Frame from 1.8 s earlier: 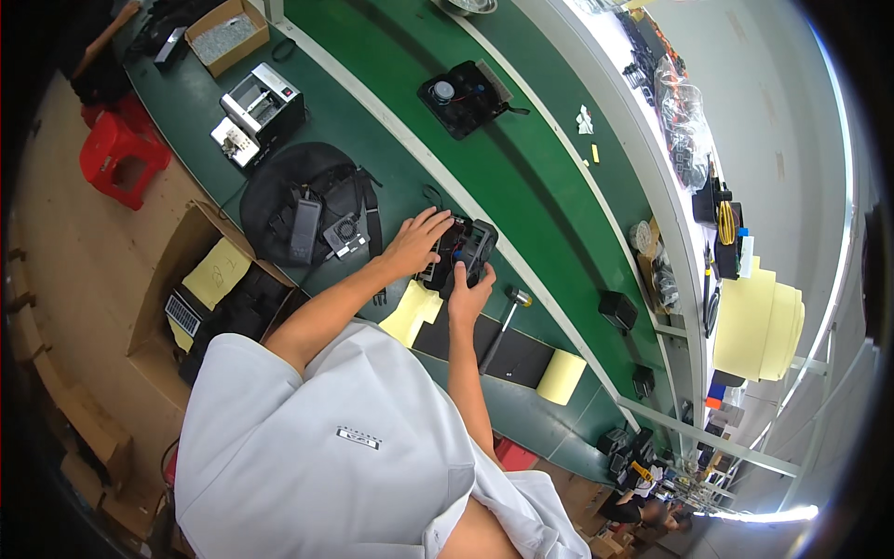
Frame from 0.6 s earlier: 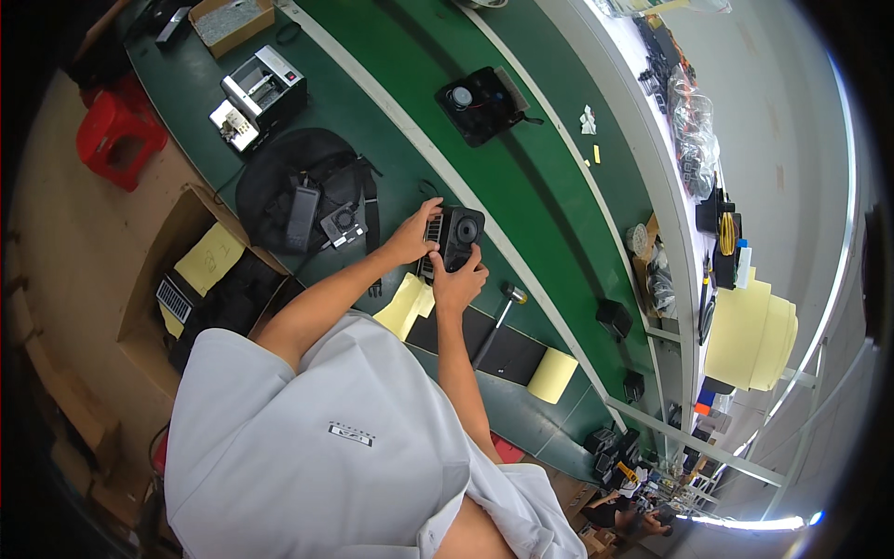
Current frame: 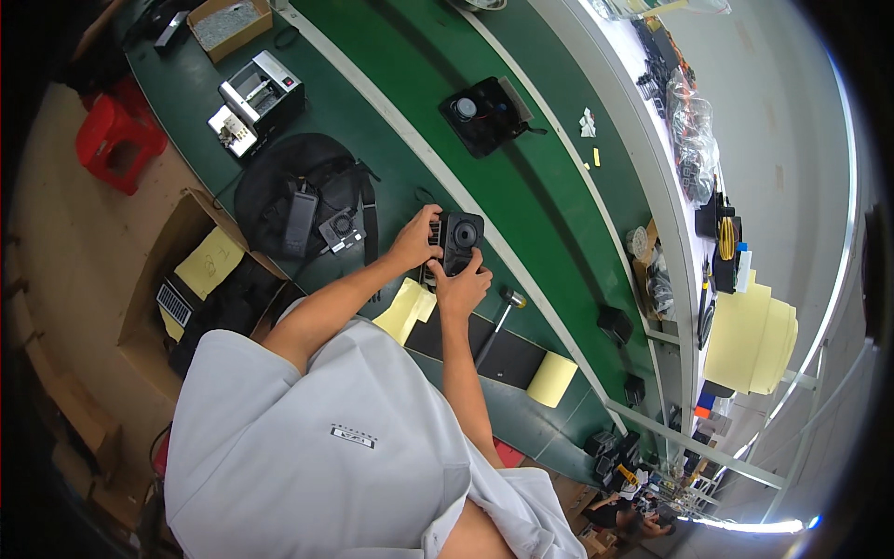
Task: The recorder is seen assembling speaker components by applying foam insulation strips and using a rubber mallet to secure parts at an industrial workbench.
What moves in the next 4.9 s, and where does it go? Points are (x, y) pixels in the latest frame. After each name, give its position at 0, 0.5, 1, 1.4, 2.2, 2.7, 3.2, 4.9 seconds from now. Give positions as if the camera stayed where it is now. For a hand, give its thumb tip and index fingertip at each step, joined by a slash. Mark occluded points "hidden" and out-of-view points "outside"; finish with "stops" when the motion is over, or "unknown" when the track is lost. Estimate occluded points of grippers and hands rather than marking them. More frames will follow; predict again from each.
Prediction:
black plastic speaker with wrist strap: (455, 243) (453, 247) (454, 249) (453, 252) (425, 276) (404, 278) (407, 263) (453, 276)
left hand: (439, 255)/(438, 209) (427, 221)/(439, 207) (428, 222)/(433, 220) (425, 228)/(424, 226) (442, 252)/(435, 238) (443, 239)/(433, 235) (469, 252)/(464, 241) (438, 298)/(472, 302)
right hand: (430, 264)/(478, 251) (433, 271)/(480, 249) (435, 276)/(478, 249) (439, 281)/(478, 249) (470, 269)/(470, 272) (464, 275)/(460, 279) (444, 257)/(457, 241) (481, 328)/(498, 327)

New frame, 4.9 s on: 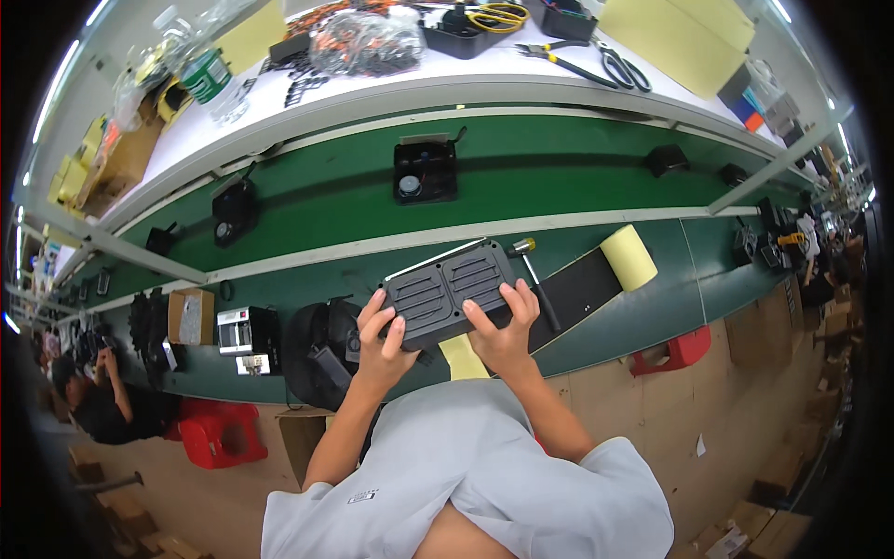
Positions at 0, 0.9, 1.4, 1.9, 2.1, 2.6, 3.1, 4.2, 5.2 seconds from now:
black plastic speaker with wrist strap: (448, 293) (464, 302) (454, 305) (464, 276) (520, 188) (555, 173) (585, 173) stops
black plastic speaker with wrist strap: (425, 169) (425, 169) (425, 169) (425, 169) (425, 169) (425, 169) (456, 169) (466, 187) (415, 294)
left hand: (421, 328)/(403, 318) (422, 342)/(416, 305) (426, 350)/(423, 307) (417, 317)/(402, 279) (391, 314)/(375, 289) (390, 234)/(388, 228) (439, 159)/(434, 151) (454, 189)/(446, 181) (414, 307)/(402, 309)
right hand: (471, 313)/(461, 306) (481, 327)/(495, 301) (475, 333)/(482, 291) (478, 315)/(492, 271) (532, 217)/(534, 180) (546, 209)/(552, 184) (502, 319)/(504, 320) (460, 348)/(472, 340) (491, 361)/(491, 353)

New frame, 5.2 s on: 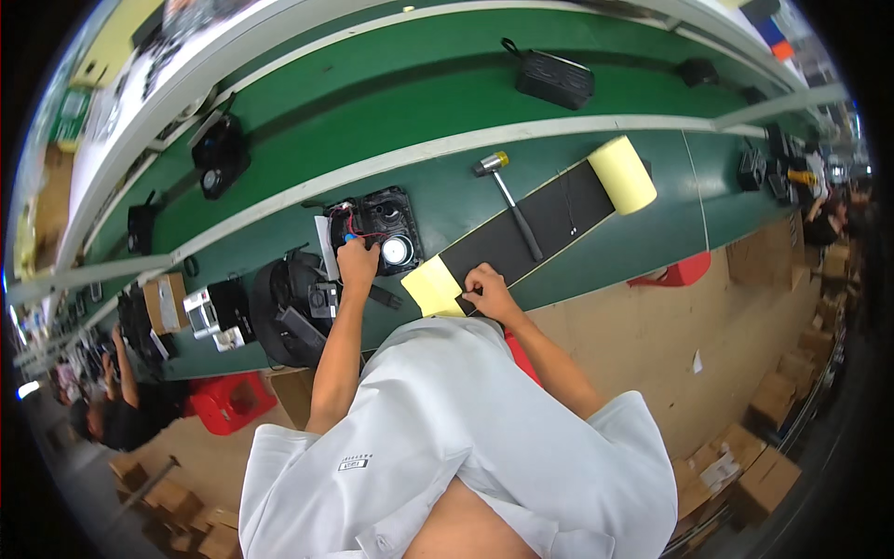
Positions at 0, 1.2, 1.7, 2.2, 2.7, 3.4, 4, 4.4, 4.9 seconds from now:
black plastic speaker with wrist strap: (373, 232) (378, 226) (388, 228) (361, 233) (366, 225) (371, 212) (361, 223) stops
left hand: (376, 244)/(364, 248) (413, 263)/(410, 257) (394, 247)/(386, 244) (341, 260)/(321, 243) (354, 237)/(356, 214) (360, 230)/(358, 220) (345, 233)/(334, 218) (358, 232)/(329, 218) (365, 232)/(324, 219)
right hand: (468, 293)/(467, 285) (483, 266)/(487, 266) (412, 194)/(387, 210) (373, 204)/(376, 186) (378, 215)/(381, 197) (372, 211)/(377, 181) (372, 228)/(363, 193) (371, 233)/(359, 199) (373, 239)/(355, 206)

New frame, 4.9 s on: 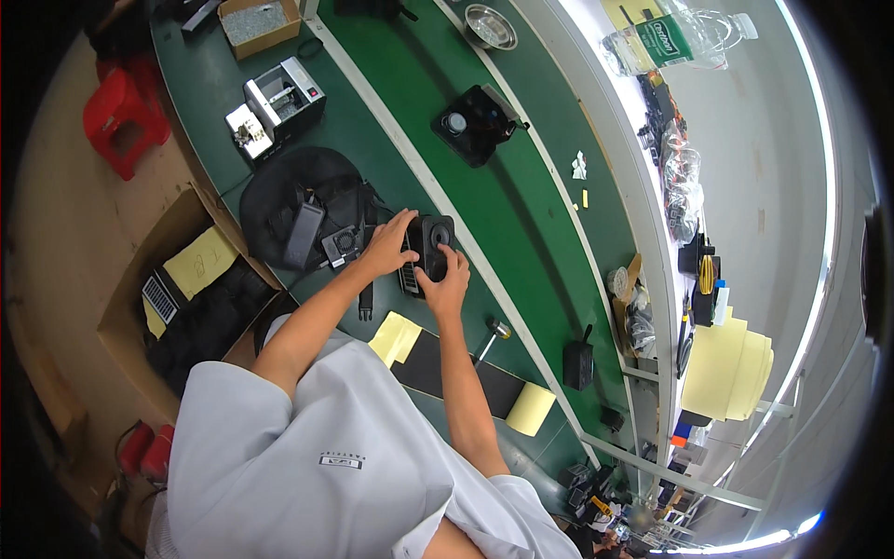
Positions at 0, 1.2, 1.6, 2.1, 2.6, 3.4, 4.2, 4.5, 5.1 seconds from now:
black plastic speaker with wrist strap: (427, 252) (428, 248) (426, 257) (410, 238) (403, 267) (397, 269) stops
left hand: (415, 257)/(414, 212) (414, 256)/(411, 205) (398, 232)/(409, 218) (405, 226)/(409, 220) (431, 226)/(415, 221) (410, 244)/(400, 236) (416, 236)/(397, 234) (416, 243)/(403, 239) (393, 226)/(383, 218)
right hand: (418, 271)/(443, 245) (412, 266)/(438, 240) (413, 277)/(437, 250) (412, 233)/(427, 224) (449, 264)/(443, 266) (434, 259)/(432, 265) (419, 262)/(414, 271) (428, 274)/(417, 284) (447, 277)/(436, 282)

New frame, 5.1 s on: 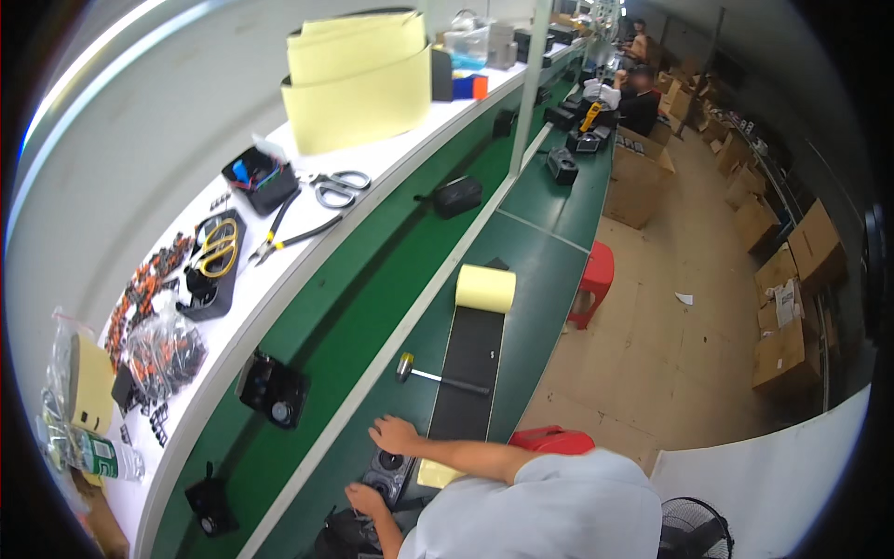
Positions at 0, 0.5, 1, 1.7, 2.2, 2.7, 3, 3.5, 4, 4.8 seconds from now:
black plastic speaker with wrist strap: (387, 474) (385, 467) (366, 465) (357, 451) (384, 469) (341, 506) (339, 522) (358, 504) (347, 312) (384, 280)
black plastic speaker with wrist strap: (272, 389) (272, 389) (272, 389) (272, 389) (272, 389) (272, 389) (272, 389) (272, 389) (272, 389) (297, 363)
left hand: (351, 484)/(350, 486) (359, 484)/(359, 473) (352, 483)/(359, 472) (360, 458)/(355, 460) (364, 470)/(356, 464) (341, 500)/(341, 485) (336, 510)/(342, 492) (335, 499)/(359, 492) (370, 489)/(360, 487) (295, 350)/(290, 349)
right hand: (373, 434)/(384, 434) (389, 435)/(394, 436) (383, 441)/(379, 433) (371, 429)/(386, 430) (399, 471)/(384, 446) (388, 465)/(374, 479) (393, 464)/(384, 474) (412, 477)/(366, 464) (373, 308)/(348, 297) (441, 454)/(446, 441)

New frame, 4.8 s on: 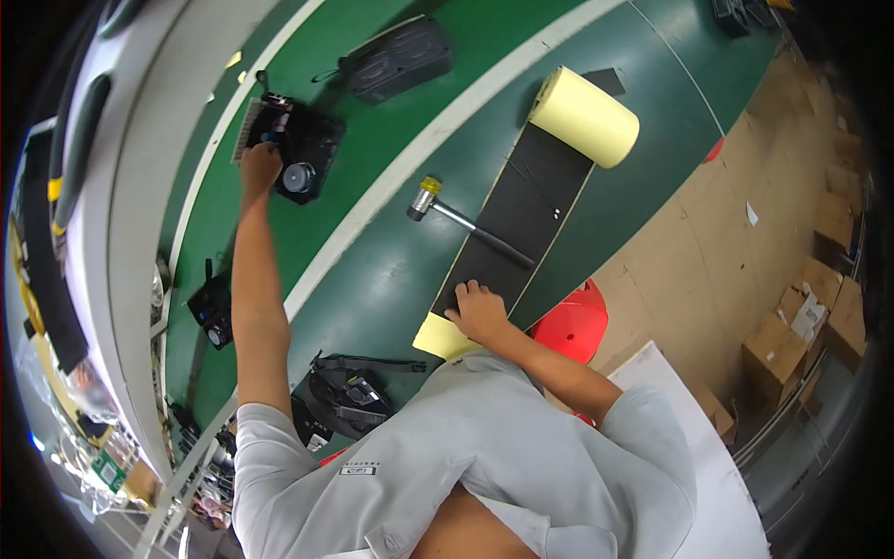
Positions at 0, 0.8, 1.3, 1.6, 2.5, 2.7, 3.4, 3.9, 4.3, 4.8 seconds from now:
black plastic speaker with wrist strap: (291, 148) (328, 307) (345, 353) (342, 356) (337, 377) (337, 370) (342, 377) (340, 368) (334, 375) (327, 367)
left hand: (279, 146)/(273, 143) (335, 291)/(326, 297) (370, 302)/(362, 305) (372, 299)/(366, 301) (396, 313)/(389, 310) (410, 314)/(404, 311) (352, 303)/(347, 304) (350, 305)/(340, 304) (365, 299)/(349, 284) (372, 294)/(364, 287)
right hand: (451, 309)/(462, 294) (480, 329)/(467, 304) (486, 333)/(473, 328) (470, 309)/(473, 306) (439, 277)/(442, 270) (424, 277)/(424, 278) (383, 241)/(367, 256) (368, 263)/(362, 264) (367, 276)/(361, 264) (354, 293)/(349, 249)

